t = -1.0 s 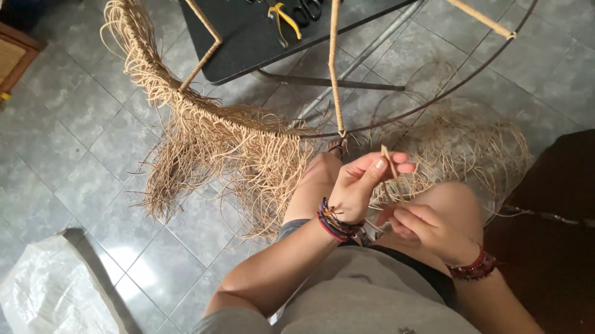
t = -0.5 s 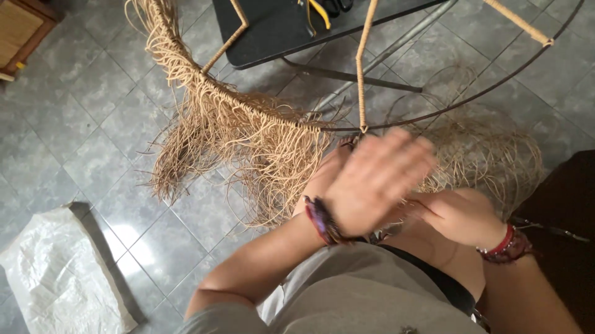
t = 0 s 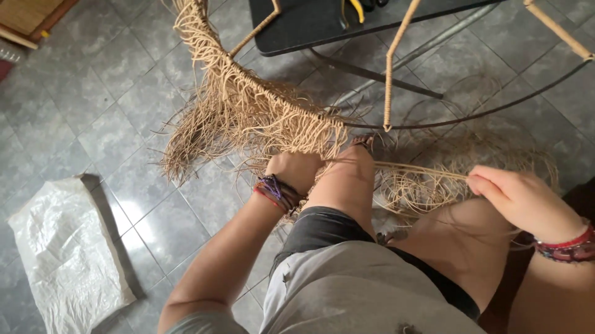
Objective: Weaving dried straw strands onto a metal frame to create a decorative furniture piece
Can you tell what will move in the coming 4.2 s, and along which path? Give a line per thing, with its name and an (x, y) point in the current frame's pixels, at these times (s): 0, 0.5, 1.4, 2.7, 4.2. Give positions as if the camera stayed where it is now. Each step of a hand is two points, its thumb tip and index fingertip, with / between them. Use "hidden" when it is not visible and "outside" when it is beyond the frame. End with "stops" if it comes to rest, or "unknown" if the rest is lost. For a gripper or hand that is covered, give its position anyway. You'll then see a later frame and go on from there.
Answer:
long dried straw strands: (409, 168) (364, 166) (373, 169) (359, 166) (375, 172)
left hand: (322, 166)/(318, 166) (312, 173)/(314, 168) (327, 177)/(324, 175) (311, 166)/(311, 155) (373, 153)/(377, 150)
right hand: (472, 183)/(475, 193) (435, 179)/(435, 182) (417, 179)/(421, 186) (416, 178)/(408, 177) (383, 166)/(383, 154)

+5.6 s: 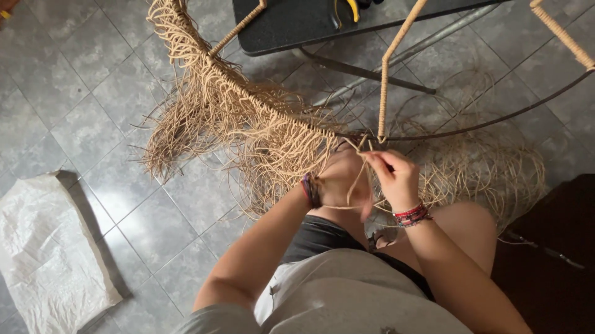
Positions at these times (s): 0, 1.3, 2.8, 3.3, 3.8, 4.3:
long dried straw strands: (357, 176) (337, 169) (338, 160) (343, 145) (338, 158) (326, 164)
left hand: (367, 167)/(370, 166) (324, 199)/(324, 205) (341, 160)/(340, 153) (339, 101)/(335, 105) (329, 142)/(334, 136) (320, 166)/(322, 186)
right hand: (367, 152)/(365, 155) (346, 157)/(343, 172) (346, 161)/(338, 163) (350, 167)/(347, 165) (342, 182)/(335, 187) (344, 139)/(344, 134)

